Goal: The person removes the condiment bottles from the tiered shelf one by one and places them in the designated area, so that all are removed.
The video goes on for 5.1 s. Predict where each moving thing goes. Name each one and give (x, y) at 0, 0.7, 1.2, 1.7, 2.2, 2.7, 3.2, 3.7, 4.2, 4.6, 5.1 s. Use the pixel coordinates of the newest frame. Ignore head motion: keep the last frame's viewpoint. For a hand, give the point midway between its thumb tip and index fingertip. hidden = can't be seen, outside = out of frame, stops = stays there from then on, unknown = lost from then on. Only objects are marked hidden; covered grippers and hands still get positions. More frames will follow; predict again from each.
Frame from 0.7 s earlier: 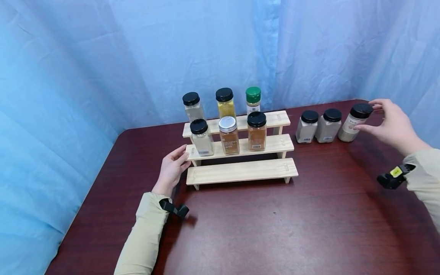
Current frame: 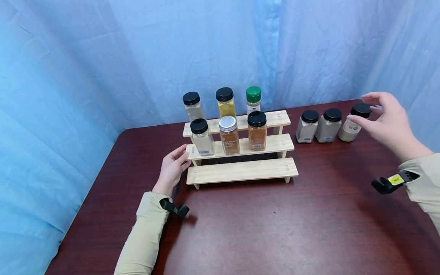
right hand: (357, 107) (312, 112) (284, 116) (266, 122) (261, 127) (257, 130) (256, 132) (257, 131) (256, 130) (256, 132) (264, 131)

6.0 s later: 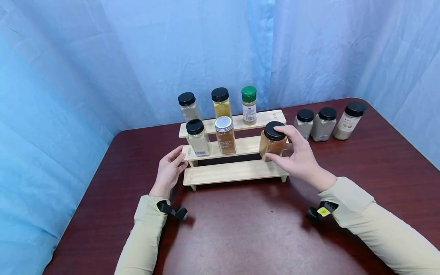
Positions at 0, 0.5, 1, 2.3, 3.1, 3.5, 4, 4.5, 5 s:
black-capped jar of brown spice: (272, 142) (283, 141) (297, 139) (310, 142) stops
right hand: (274, 142) (286, 141) (299, 138) (311, 139) (309, 140) (310, 139) (310, 139) (312, 135) (318, 129)

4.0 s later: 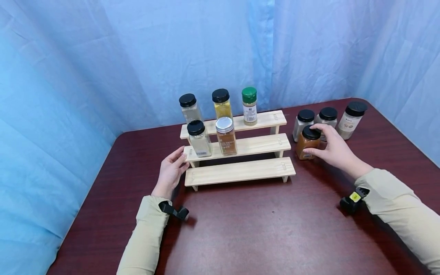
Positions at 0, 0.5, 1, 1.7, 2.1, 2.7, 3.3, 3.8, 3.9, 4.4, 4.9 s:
right hand: (311, 139) (313, 135) (319, 129) (300, 132) (279, 134) (250, 138) (235, 134) (231, 134) stops

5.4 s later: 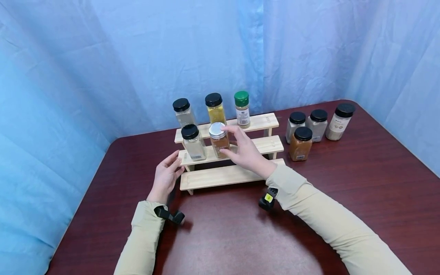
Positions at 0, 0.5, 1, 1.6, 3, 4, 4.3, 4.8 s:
silver-capped jar of brown spice: (220, 141) (220, 140) (227, 141) (240, 155) (312, 159) (333, 153) (330, 149) (325, 142)
right hand: (225, 139) (225, 138) (231, 140) (246, 155) (318, 158) (339, 150) (336, 146) (332, 139)

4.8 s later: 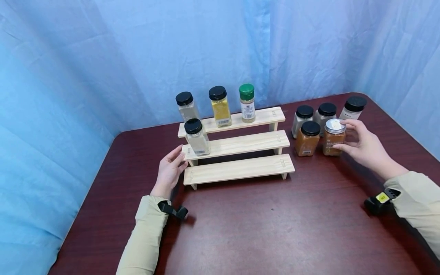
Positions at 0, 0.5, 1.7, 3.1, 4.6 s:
right hand: (341, 134) (342, 134) (345, 128) (280, 133) (204, 137)

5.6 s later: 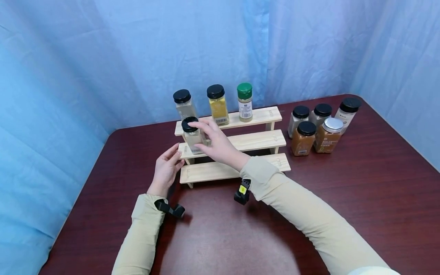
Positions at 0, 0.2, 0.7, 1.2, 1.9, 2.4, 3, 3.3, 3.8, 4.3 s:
black-capped square jar of off-white powder: (194, 135) (193, 136) (194, 135) (194, 135) (202, 136) (208, 146) (228, 156) (241, 159) (270, 159) (299, 159)
right hand: (196, 135) (196, 134) (197, 134) (198, 136) (207, 136) (214, 145) (235, 155) (248, 159) (277, 158) (306, 158)

